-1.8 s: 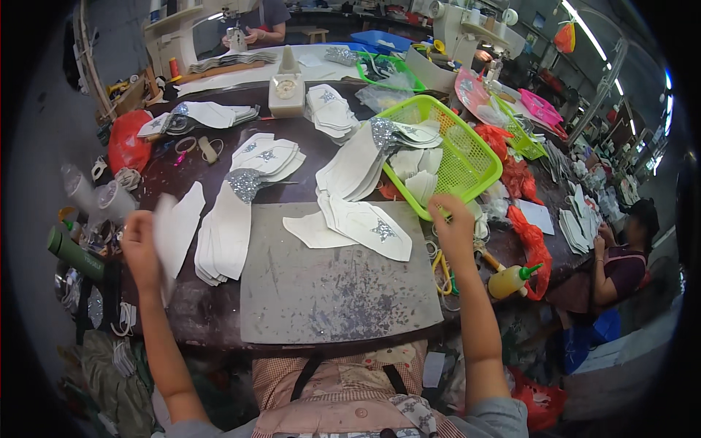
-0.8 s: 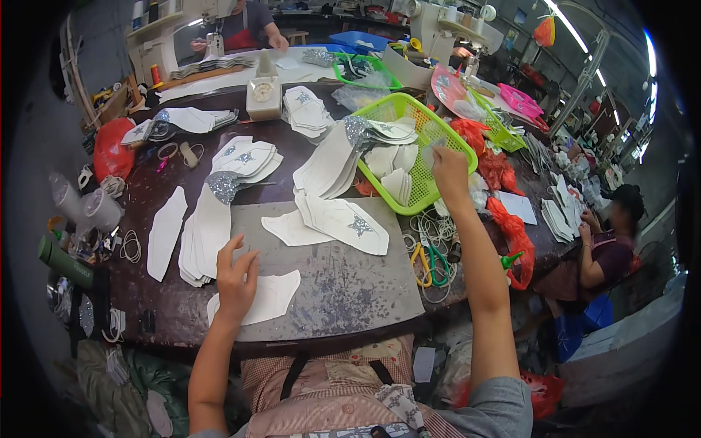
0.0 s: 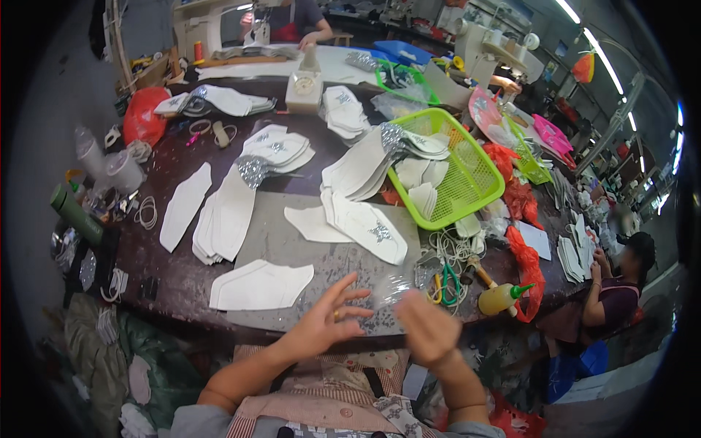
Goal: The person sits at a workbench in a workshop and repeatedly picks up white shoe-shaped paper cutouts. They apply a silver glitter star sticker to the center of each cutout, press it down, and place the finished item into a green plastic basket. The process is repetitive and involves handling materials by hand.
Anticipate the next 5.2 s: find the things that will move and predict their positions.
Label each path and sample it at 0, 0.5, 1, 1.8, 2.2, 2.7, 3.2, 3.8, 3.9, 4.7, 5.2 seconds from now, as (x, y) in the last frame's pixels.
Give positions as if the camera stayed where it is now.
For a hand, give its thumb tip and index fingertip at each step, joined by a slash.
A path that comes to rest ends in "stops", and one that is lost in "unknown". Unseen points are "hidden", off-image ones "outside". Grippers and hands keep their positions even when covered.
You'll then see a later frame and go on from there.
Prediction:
plain white shoe cutout: (261, 287) (261, 287) (261, 287) (268, 316) (266, 322) (263, 321) (281, 307) (280, 305) (271, 316) (269, 322) (267, 322)
silver glitter patch: (392, 289) (327, 311) (324, 317) (341, 359) (324, 360) (320, 363) (302, 366) (310, 379) (319, 380) (324, 376) (319, 374)
left hand: (362, 323)/(356, 278) (315, 310)/(321, 300) (310, 322)/(318, 316) (316, 329)/(320, 305) (319, 349)/(311, 296) (315, 355)/(314, 303) (290, 370)/(298, 364) (314, 352)/(329, 331) (316, 353)/(335, 335) (314, 354)/(313, 351) (315, 355)/(314, 351)
right hand: (409, 319)/(404, 305) (344, 325)/(343, 323) (342, 323)/(337, 321) (351, 348)/(344, 335) (333, 352)/(329, 338) (333, 351)/(326, 343) (328, 355)/(321, 344) (321, 374)/(319, 355) (330, 370)/(330, 347) (337, 372)/(333, 353) (330, 367)/(324, 353)

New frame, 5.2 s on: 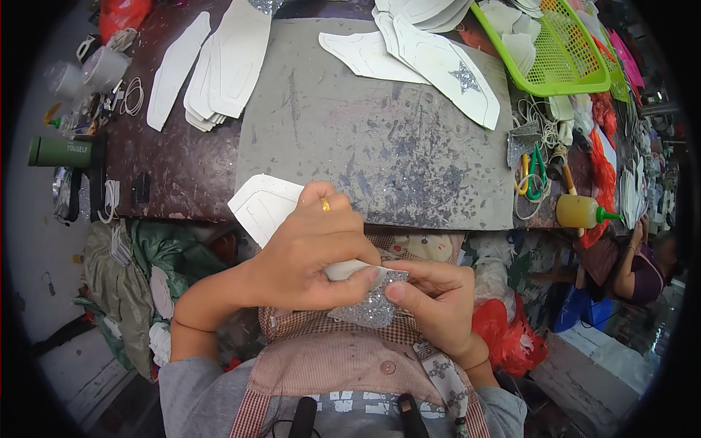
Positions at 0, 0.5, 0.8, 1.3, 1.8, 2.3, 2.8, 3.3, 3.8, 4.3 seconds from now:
plain white shoe cutout: (287, 221) (286, 212) (338, 193) (333, 201) (343, 202) (349, 206) (348, 201) (326, 260) (311, 279) (307, 268)
silver glitter patch: (371, 302) (383, 284) (354, 278) (345, 291) (350, 291) (349, 292) (352, 283) (351, 285) (349, 287) (369, 276)
left hand: (367, 270)/(367, 266) (365, 284)/(366, 277) (297, 285)/(294, 268) (340, 293)/(338, 283) (343, 284)/(344, 278) (344, 283)/(338, 287) (344, 267)/(353, 265) (331, 360)/(303, 299) (323, 305)/(328, 262) (334, 281)/(338, 263)
right hand: (389, 289)/(380, 262) (384, 292)/(377, 276) (402, 270)/(393, 253) (364, 294)/(362, 284) (362, 291)/(353, 272) (360, 290)/(352, 277) (365, 281)/(359, 261) (371, 352)/(376, 333) (416, 55)/(428, 37) (419, 54)/(431, 42)

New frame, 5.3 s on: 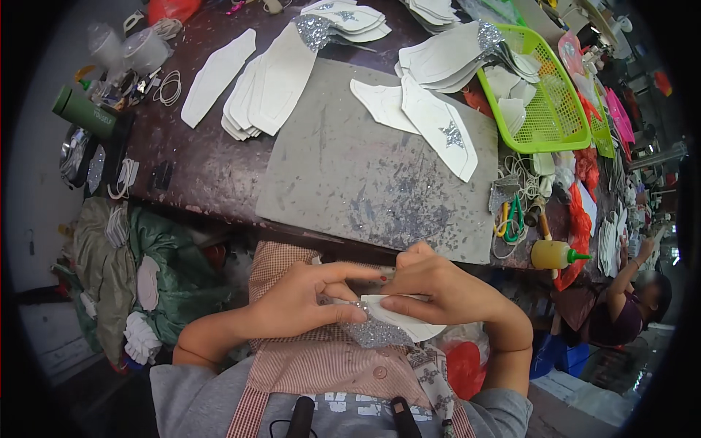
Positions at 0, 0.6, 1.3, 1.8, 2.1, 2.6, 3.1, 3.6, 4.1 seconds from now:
plain white shoe cutout: hidden (319, 273) hidden hidden hidden hidden hidden (276, 85) (280, 81)
silver glitter patch: (372, 330) (370, 340) (395, 258) (374, 288) (374, 290) (357, 299) (352, 297) (305, 34) (310, 29)
white shoe cutout with glitter star: (411, 318) (413, 325) (309, 200) (306, 236) (320, 236) (313, 232) (315, 230) (330, 5) (347, 12)
left hand: (360, 322)/(373, 272) (363, 331)/(366, 313) (356, 270)/(360, 256) (338, 307)/(332, 276) (344, 312)/(340, 277) (343, 298)/(335, 265) (341, 294)/(328, 250) (302, 5)/(289, 0) (230, 70)/(213, 55)
right hand: (390, 309)/(394, 305) (388, 321)/(390, 316) (418, 286)/(414, 257) (362, 304)/(361, 284) (360, 304)/(357, 288) (357, 302)/(361, 296) (360, 283)/(361, 284) (426, 196)/(426, 192) (425, 199)/(424, 195)

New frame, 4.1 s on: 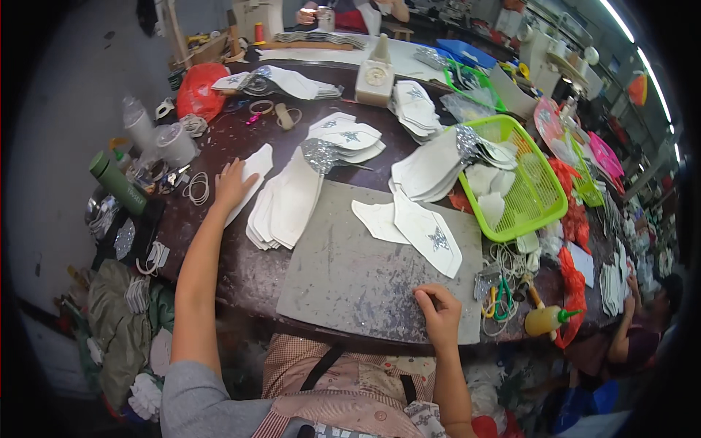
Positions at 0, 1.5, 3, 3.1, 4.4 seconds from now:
plain white shoe cutout: (246, 181) (322, 276) (323, 315) (323, 316) (358, 314)
silver glitter patch: (485, 284) (389, 323) (377, 365) (377, 366) (356, 377)
left hand: (254, 179)/(239, 162) (389, 315)/(384, 306) (371, 345)/(381, 308) (371, 345)/(381, 309) (349, 376)/(351, 369)
right hand: (419, 296)/(419, 293) (383, 338)/(392, 331) (389, 353)/(387, 335) (389, 353)/(386, 336) (381, 372)/(377, 363)

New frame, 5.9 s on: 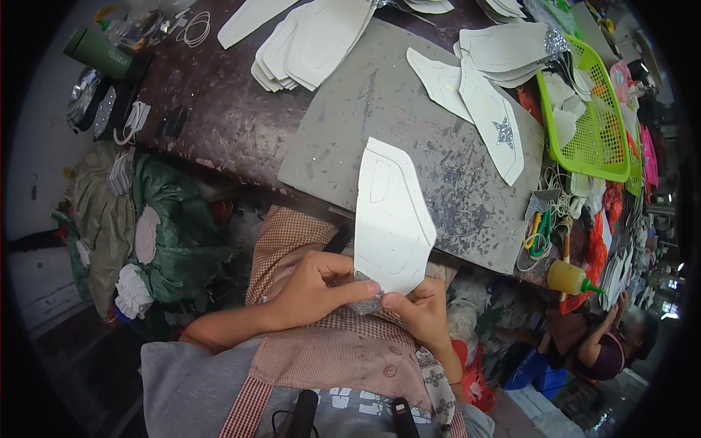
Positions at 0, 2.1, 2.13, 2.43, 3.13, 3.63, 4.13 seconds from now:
plain white shoe cutout: (392, 217) (320, 257) (320, 257) (312, 261) hidden hidden hidden
silver glitter patch: (367, 298) (379, 335) (379, 336) (377, 338) (428, 272) (435, 312) (434, 314)
white shoe cutout with glitter star: (493, 122) (462, 250) (462, 251) (460, 249) (422, 214) (421, 246) (426, 246)
left hand: (375, 285)/(371, 288) (370, 338)/(383, 298) (369, 337)/(380, 301) (371, 344)/(373, 324) (376, 267)/(389, 254) (392, 322)/(409, 273) (398, 321)/(413, 273)
right hand: (385, 298)/(379, 280) (405, 327)/(406, 318) (404, 328)/(406, 319) (402, 331)/(402, 320) (567, 297)/(571, 262) (400, 336)/(422, 305) (423, 321)/(437, 311)

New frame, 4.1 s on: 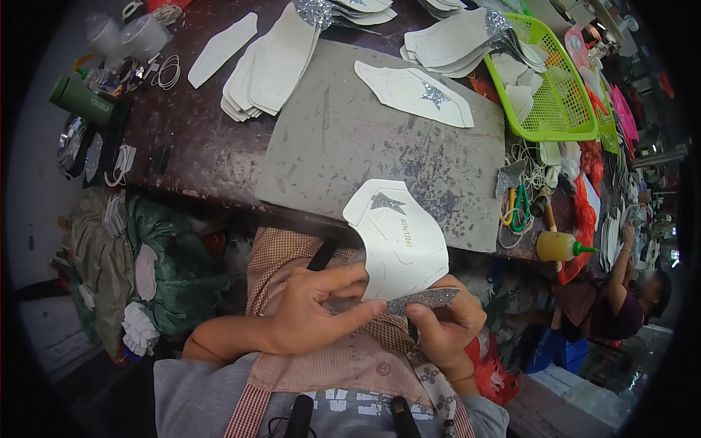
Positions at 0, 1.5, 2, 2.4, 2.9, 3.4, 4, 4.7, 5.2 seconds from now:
plain white shoe cutout: hidden (234, 45) (277, 65) stops
silver glitter patch: (419, 301) (302, 8) (311, 10) stops
white shoe cutout with glitter star: (399, 239) outside outside stops
plain white shoe cutout: (222, 49) (222, 49) (233, 36) (208, 8) (295, 165) (295, 165) (295, 165) (302, 215) (296, 215)
silver glitter patch: (509, 177) (509, 177) (509, 177) (513, 184) (437, 232) (402, 215) (419, 240) (384, 275) (378, 278)
left hand: (377, 308)/(383, 262) outside (241, 56)/(225, 40) (192, 45)/(197, 25) (426, 253)/(430, 192) (398, 213)/(399, 198) (376, 180)/(375, 138) (377, 256)/(391, 196) (378, 261)/(389, 190)
right hand: (404, 305)/(415, 294) (430, 182)/(429, 177) (434, 181)/(433, 177) (523, 191)/(530, 183) (452, 223)/(462, 207) (429, 224)/(421, 228) (450, 237)/(447, 228) (398, 268)/(394, 242) (396, 268)/(390, 246)

